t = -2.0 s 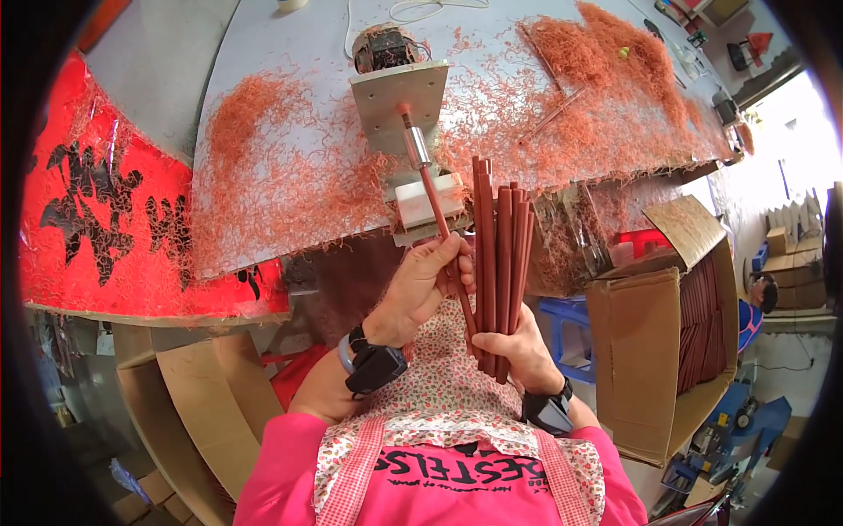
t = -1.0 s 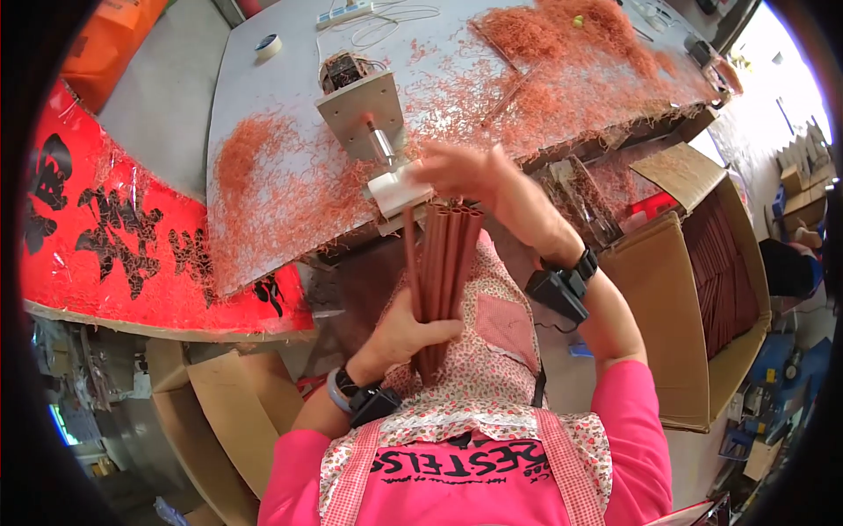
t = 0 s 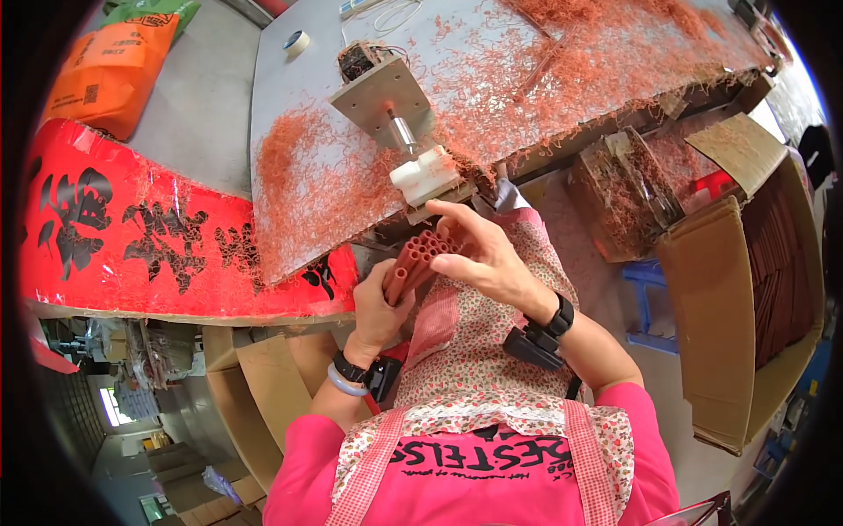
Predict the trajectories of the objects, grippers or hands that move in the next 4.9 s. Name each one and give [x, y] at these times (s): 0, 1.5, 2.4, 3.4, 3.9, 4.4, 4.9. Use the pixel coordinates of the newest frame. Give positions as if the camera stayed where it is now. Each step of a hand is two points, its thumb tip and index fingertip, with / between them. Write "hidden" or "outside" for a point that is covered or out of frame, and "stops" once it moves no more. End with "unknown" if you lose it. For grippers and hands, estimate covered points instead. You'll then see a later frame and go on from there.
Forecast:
bundle of red-brown tubes: [415, 267] [411, 275] [413, 283] [458, 319] [447, 265] [389, 281] [372, 268]
small bunch of red-brown tubes: hidden hidden hidden hidden hidden [442, 229] [403, 215]
left hand: [409, 287]/[397, 261] [416, 301]/[404, 272] [410, 301]/[399, 276] [463, 343]/[475, 322] [433, 228]/[436, 207] [390, 245]/[390, 219] [370, 261]/[395, 241]
right hand: [447, 241]/[430, 211] [438, 270]/[421, 229] [437, 279]/[419, 242] [475, 301]/[455, 289] [450, 308]/[436, 283] [437, 247]/[429, 226] [398, 219]/[391, 219]

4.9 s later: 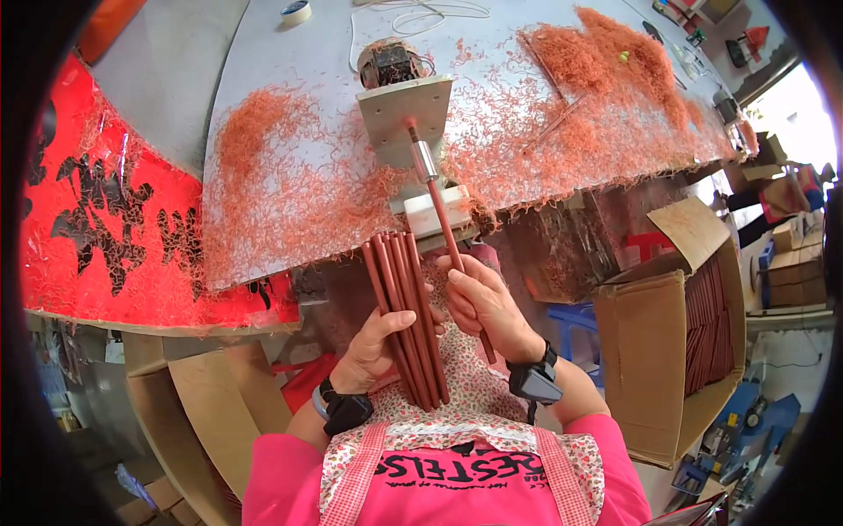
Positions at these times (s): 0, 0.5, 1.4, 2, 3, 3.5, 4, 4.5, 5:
bundle of red-brown tubes: [406, 320] [402, 299] [427, 272] [426, 299] [426, 314] [414, 294] [480, 306] [492, 304] [479, 273]
small bunch of red-brown tubes: [460, 267] [458, 261] [461, 269] [483, 273] [472, 275] [475, 273] [528, 250] [551, 257] [537, 263]
left hand: [414, 314]/[428, 288] [426, 304]/[423, 279] [452, 272]/[448, 254] [450, 302]/[449, 280] [448, 309]/[450, 295] [439, 293]/[436, 277] [491, 294]/[490, 272] [499, 292]/[494, 268] [504, 277]/[499, 265]
right hand: [457, 272]/[439, 267] [454, 269]/[437, 265] [461, 300]/[458, 281] [471, 298]/[460, 281] [465, 307]/[464, 275] [465, 306]/[460, 285] [516, 302]/[509, 274] [551, 308]/[537, 277] [522, 316]/[521, 293]

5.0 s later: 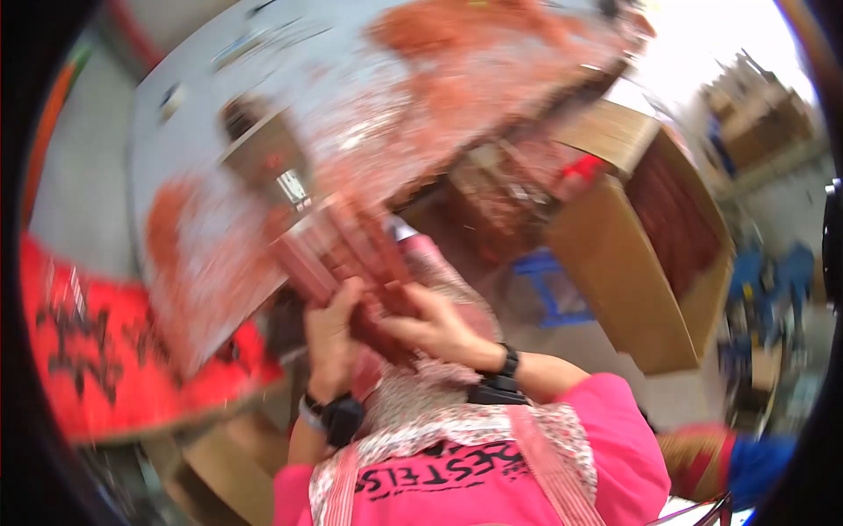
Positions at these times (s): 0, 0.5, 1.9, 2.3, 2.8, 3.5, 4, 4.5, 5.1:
bundle of red-brown tubes: [336, 292] [319, 351] [313, 300] [306, 297] [313, 308] [306, 296] [302, 292] [316, 315] [298, 342]
small bunch of red-brown tubes: [379, 263] [359, 309] [358, 275] [361, 283] [370, 290] [352, 282] [344, 283] [361, 309] [348, 323]
left hand: [356, 287]/[357, 276] [324, 335]/[331, 324] [325, 279]/[327, 271] [319, 280]/[329, 280] [320, 285]/[327, 281] [312, 276]/[322, 272] [311, 273]/[320, 273] [316, 291]/[331, 285] [304, 323]/[318, 320]
right hand: [381, 318]/[378, 296] [356, 345]/[352, 324] [355, 325]/[350, 299] [355, 344]/[352, 312] [370, 349]/[367, 319] [350, 340]/[340, 298] [351, 337]/[340, 296] [361, 359]/[359, 338] [352, 382]/[345, 360]

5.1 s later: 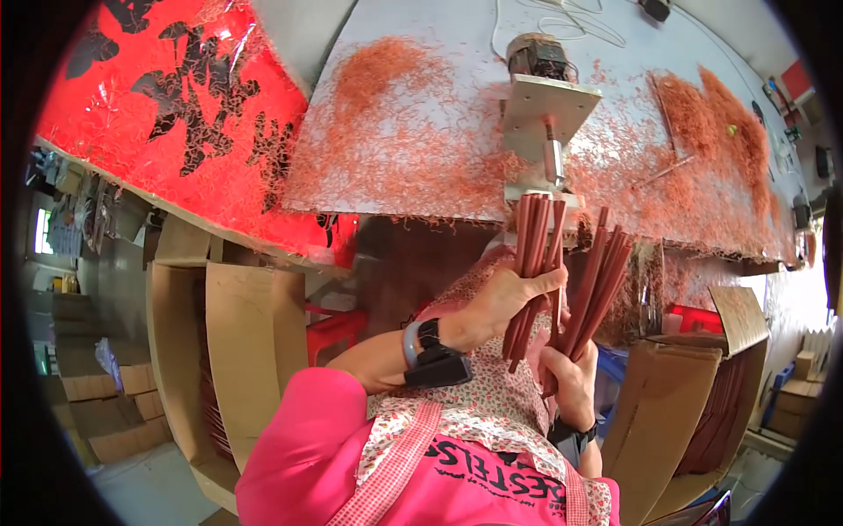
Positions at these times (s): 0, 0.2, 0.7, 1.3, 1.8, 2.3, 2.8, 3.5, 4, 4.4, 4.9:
bundle of red-brown tubes: [531, 274] [541, 257] [556, 268] [562, 254] [561, 248] [564, 243] [558, 249] [550, 246] [535, 264] [549, 239] [554, 244]
small bunch of red-brown tubes: [591, 296] [590, 277] [605, 291] [601, 282] [592, 278] [603, 266] [598, 271] [596, 278] [587, 293] [571, 282] [602, 276]
left hand: [567, 267]/[568, 272] [566, 252]/[566, 257] [586, 255]/[584, 263] [590, 250]/[584, 257] [585, 239]/[581, 249] [593, 233]/[587, 239] [582, 238]/[582, 237] [579, 240]/[582, 242] [566, 255]/[574, 255] [575, 234]/[580, 252] [582, 231]/[584, 244]
right hand: [549, 344]/[547, 319] [548, 332]/[546, 311] [564, 335]/[570, 298] [570, 324]/[577, 295] [571, 324]/[574, 306] [577, 322]/[578, 288] [574, 319]/[573, 297] [570, 339]/[571, 312] [550, 353]/[547, 342] [547, 333]/[553, 308] [576, 328]/[575, 289]

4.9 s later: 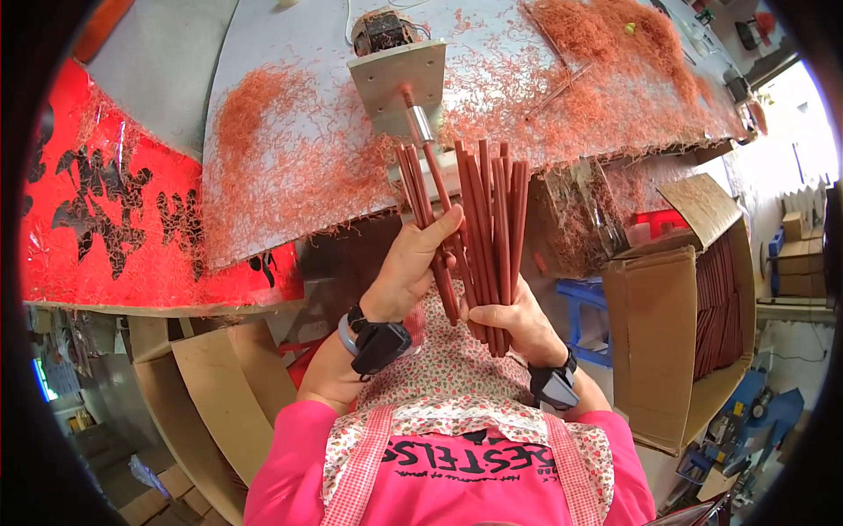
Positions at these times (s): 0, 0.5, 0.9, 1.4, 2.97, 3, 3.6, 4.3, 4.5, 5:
bundle of red-brown tubes: [428, 234] [437, 248] [433, 242] [426, 248] [523, 259] [524, 258] [644, 264] [587, 295] [549, 272] [507, 272]
small bunch of red-brown tubes: [491, 250] [498, 266] [494, 253] [479, 257] hidden hidden hidden hidden hidden hidden
left hand: [452, 210]/[466, 220] [463, 226]/[477, 232] [459, 217]/[469, 232] [448, 212]/[462, 236] [478, 220]/[490, 212] [492, 220]/[502, 206] [680, 293]/[670, 251] [590, 344]/[588, 313] [523, 294]/[519, 264] [498, 305]/[492, 281]
right hand: [474, 317]/[468, 273] [482, 339]/[483, 289] [480, 318]/[480, 278] [468, 322]/[471, 265] [498, 329]/[493, 296] [510, 332]/[504, 299] [638, 285]/[599, 292] [685, 252]/[644, 239] [621, 240]/[565, 236] [581, 230]/[522, 230]

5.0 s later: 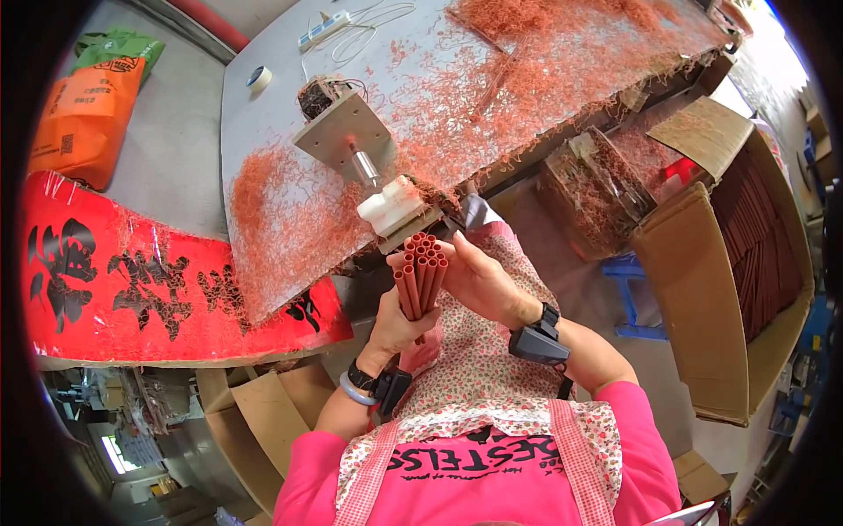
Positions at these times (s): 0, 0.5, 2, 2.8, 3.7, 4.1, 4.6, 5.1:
bundle of red-brown tubes: [419, 283] [418, 293] [447, 298] [339, 319] [336, 296] [420, 292] [470, 306] [428, 296]
single red-brown tube: hidden hidden hidden [408, 316] [356, 274] hidden hidden hidden
left hand: [438, 312]/[431, 292] [443, 332]/[437, 306] [456, 335]/[450, 306] [361, 328]/[364, 305] [355, 310]/[357, 290] [425, 324]/[439, 284] [481, 332]/[483, 299] [447, 333]/[440, 310]
right hand: [458, 230]/[403, 246] [445, 235]/[410, 249] [470, 287]/[444, 264] [405, 287]/[395, 300] [351, 263]/[348, 264] [391, 211]/[379, 185] [475, 249]/[456, 166] [424, 310]/[401, 270]

